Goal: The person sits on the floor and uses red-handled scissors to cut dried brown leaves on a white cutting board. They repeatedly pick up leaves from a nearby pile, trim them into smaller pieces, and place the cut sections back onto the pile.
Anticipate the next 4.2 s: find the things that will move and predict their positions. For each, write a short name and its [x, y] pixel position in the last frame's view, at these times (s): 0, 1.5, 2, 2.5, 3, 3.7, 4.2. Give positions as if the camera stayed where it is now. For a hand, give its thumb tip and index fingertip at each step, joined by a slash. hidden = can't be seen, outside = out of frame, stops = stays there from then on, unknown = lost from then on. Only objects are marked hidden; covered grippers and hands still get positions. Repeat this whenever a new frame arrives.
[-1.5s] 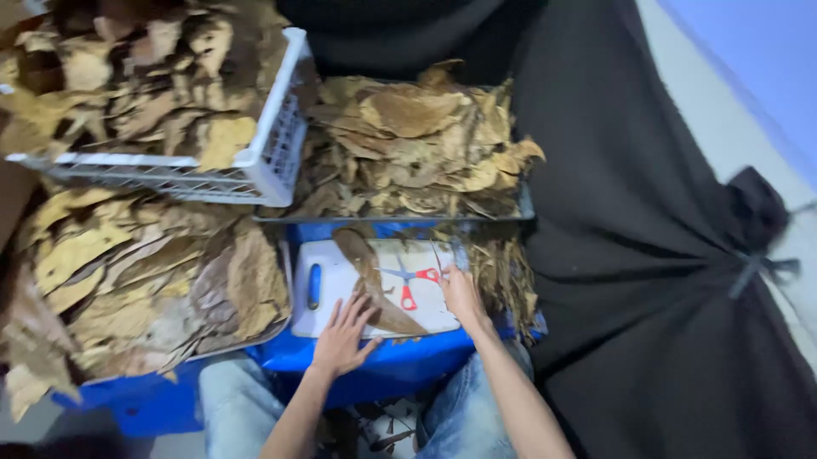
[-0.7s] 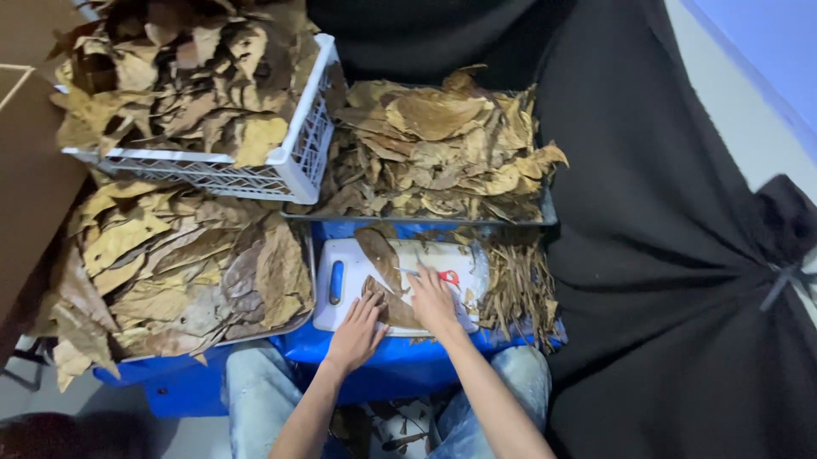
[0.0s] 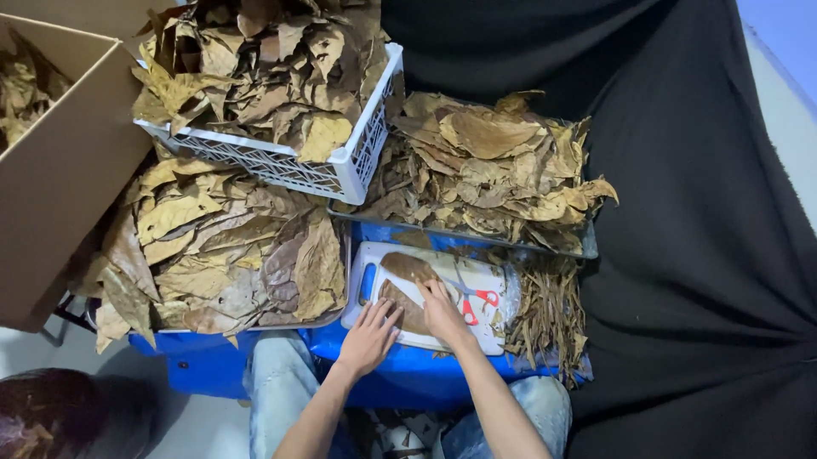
brown leaf half with rounded tip: [410, 269] [392, 281] [316, 255] [319, 253] [323, 262] stops
tapered brown leaf half: [406, 310] [393, 286] [319, 263] [323, 262] hidden hidden hidden
broad brown leaf: [492, 133] [492, 133] [492, 133] [492, 133] [492, 133] [494, 128] [461, 185]
left hand: [398, 331]/[402, 308] [376, 285]/[377, 279] [320, 285]/[300, 263] [323, 288]/[317, 261] [424, 226]/[421, 203] [473, 186]/[456, 155] [416, 143]/[421, 166]
right hand: [427, 305]/[418, 283] [415, 284]/[416, 268] [334, 284]/[325, 263] [365, 273]/[351, 264] [505, 170]/[508, 158] [488, 151]/[482, 149] [493, 231]/[465, 221]

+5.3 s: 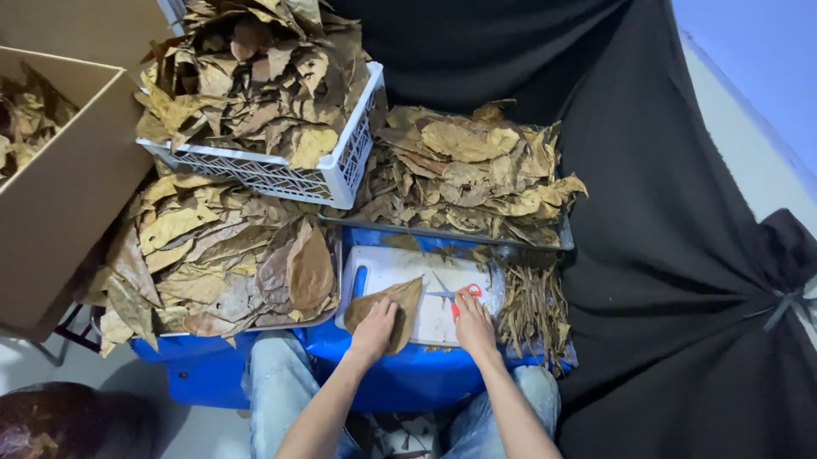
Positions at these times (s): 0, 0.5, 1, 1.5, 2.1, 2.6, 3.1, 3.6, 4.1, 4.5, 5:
red-handled scissors: [452, 296] [448, 294] [442, 301] [422, 317] [425, 318] [441, 312] [435, 311] [430, 323] stops
broad brown leaf: [387, 310] [369, 308] [365, 309] [365, 310] [363, 308] [382, 287] [378, 278] stops
left hand: [379, 335]/[394, 307] [395, 331]/[406, 302] [408, 332]/[409, 305] [409, 334]/[410, 305] [408, 332]/[413, 304] [391, 323]/[410, 310] [399, 324]/[400, 300] [402, 329]/[404, 302] [402, 333]/[399, 308] stops
right hand: [459, 317]/[457, 296] [458, 305]/[462, 295] [443, 322]/[449, 314] [427, 328]/[431, 334] [424, 334]/[430, 334] [441, 331]/[446, 324] [438, 330]/[442, 321] [434, 345]/[441, 334] [436, 345]/[441, 335] [434, 347]/[439, 335] [441, 346]/[439, 336]

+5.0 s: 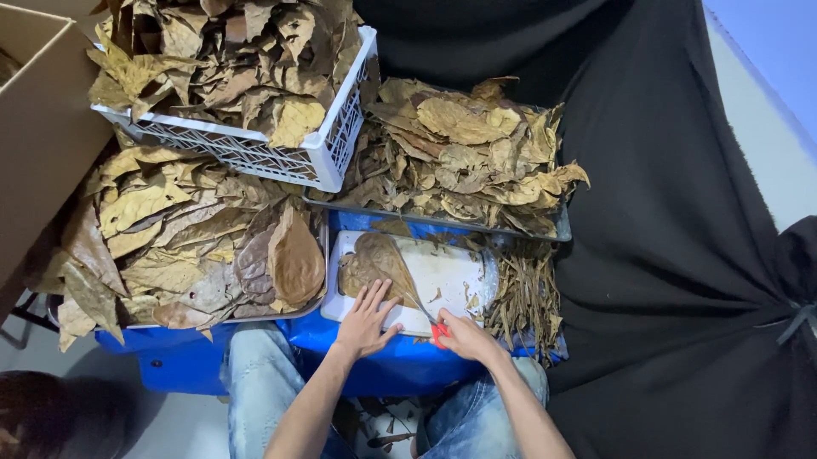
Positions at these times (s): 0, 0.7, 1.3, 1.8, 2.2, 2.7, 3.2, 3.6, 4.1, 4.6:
red-handled scissors: [433, 324] [429, 319] [427, 316] stops
broad brown leaf: [377, 268] [379, 268] [382, 270] [384, 271] [385, 271] [385, 274] [389, 275] [389, 276] [390, 278] [395, 281]
right hand: [442, 341]/[440, 330] [436, 337]/[438, 324] [433, 335]/[437, 320] [430, 329]/[435, 305] [432, 328]/[434, 303] [428, 326]/[433, 306] [425, 325]/[431, 301] [429, 321]/[430, 296] [424, 321]/[433, 302] [431, 327]/[439, 313]

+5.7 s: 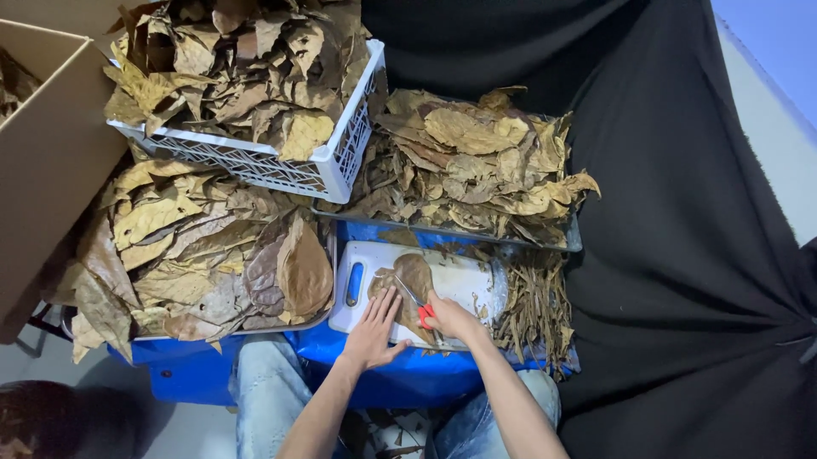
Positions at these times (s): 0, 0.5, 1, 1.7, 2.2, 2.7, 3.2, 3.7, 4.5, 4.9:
red-handled scissors: [420, 306] [414, 299] [417, 297] [433, 301] [451, 297] [454, 327] [450, 320] [454, 322] [446, 314] [444, 313]
teardrop-shaped brown leaf half: hidden hidden [422, 269] [424, 269] [442, 262] stops
right hand: [425, 322]/[432, 309] [416, 316]/[427, 303] [423, 313]/[428, 301] [439, 317]/[436, 304] [457, 316]/[451, 298] [459, 345]/[461, 334] [457, 341]/[461, 329] [462, 339]/[460, 326] [452, 332]/[450, 319] [450, 331]/[450, 316]

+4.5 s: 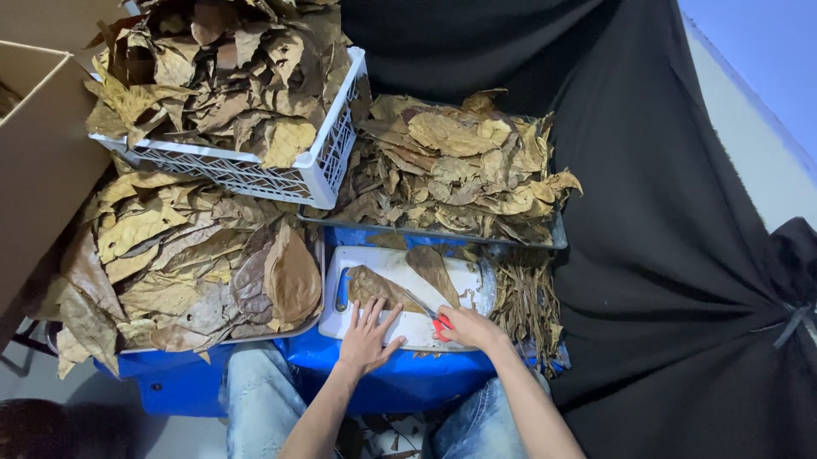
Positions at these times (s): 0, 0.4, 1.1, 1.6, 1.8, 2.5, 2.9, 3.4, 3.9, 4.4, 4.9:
red-handled scissors: [435, 317] [433, 317] [429, 323] [427, 319] [426, 321] [425, 323] [422, 321] [420, 319] [416, 315] stops
broad brown leaf: [378, 289] [378, 291] [380, 291] [380, 293] [381, 294] [382, 297] [383, 296] [383, 297] [386, 299] [390, 303] [392, 307]
right hand: [442, 335]/[440, 323] [440, 334]/[440, 320] [437, 336]/[436, 323] [436, 333]/[434, 324] [434, 334]/[434, 323] [433, 336]/[432, 324] [426, 333]/[431, 320] [427, 332]/[432, 321] [422, 327]/[428, 317] stops

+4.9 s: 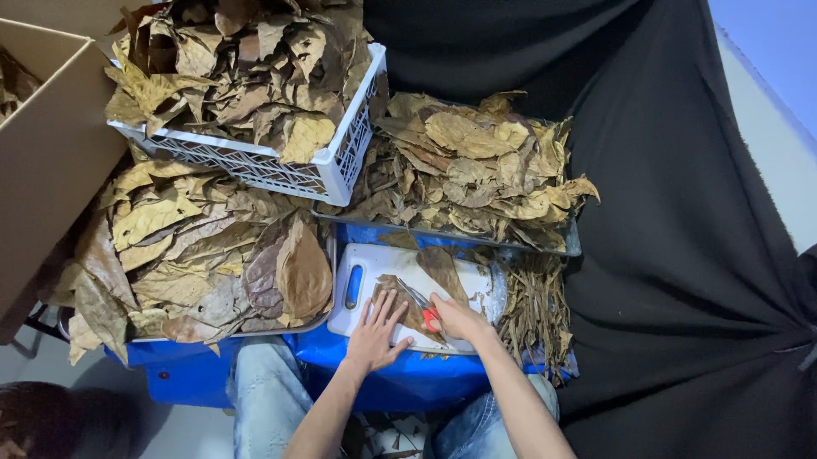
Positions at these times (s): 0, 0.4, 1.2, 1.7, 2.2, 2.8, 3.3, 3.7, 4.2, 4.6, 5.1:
red-handled scissors: [425, 310] [425, 309] [423, 305] [431, 297] [433, 293] [440, 299] stops
teardrop-shaped brown leaf half: [440, 270] [440, 270] [440, 270] [440, 270] [440, 270] [440, 270] [440, 270] [440, 270] [438, 267] [397, 289] [402, 307]
thin leaf midrib: hidden hidden hidden hidden hidden [421, 292] [555, 280] hidden hidden hidden hidden
left hand: [412, 340]/[406, 303] [413, 340]/[406, 305] [414, 341]/[408, 307] [414, 340]/[408, 305] [414, 340]/[408, 305] [414, 339]/[408, 303] [414, 339]/[412, 299] [418, 340]/[411, 301] [414, 342]/[406, 306] [406, 330]/[397, 306] [391, 315]/[399, 293]
right hand: [432, 324]/[437, 311] [429, 324]/[435, 312] [430, 318]/[434, 308] [438, 311]/[440, 296] [444, 307]/[437, 293] [431, 308]/[432, 303] [544, 298]/[549, 297] [485, 291]/[488, 286] [458, 301]/[460, 276] [419, 317]/[412, 297] [415, 314]/[417, 305]

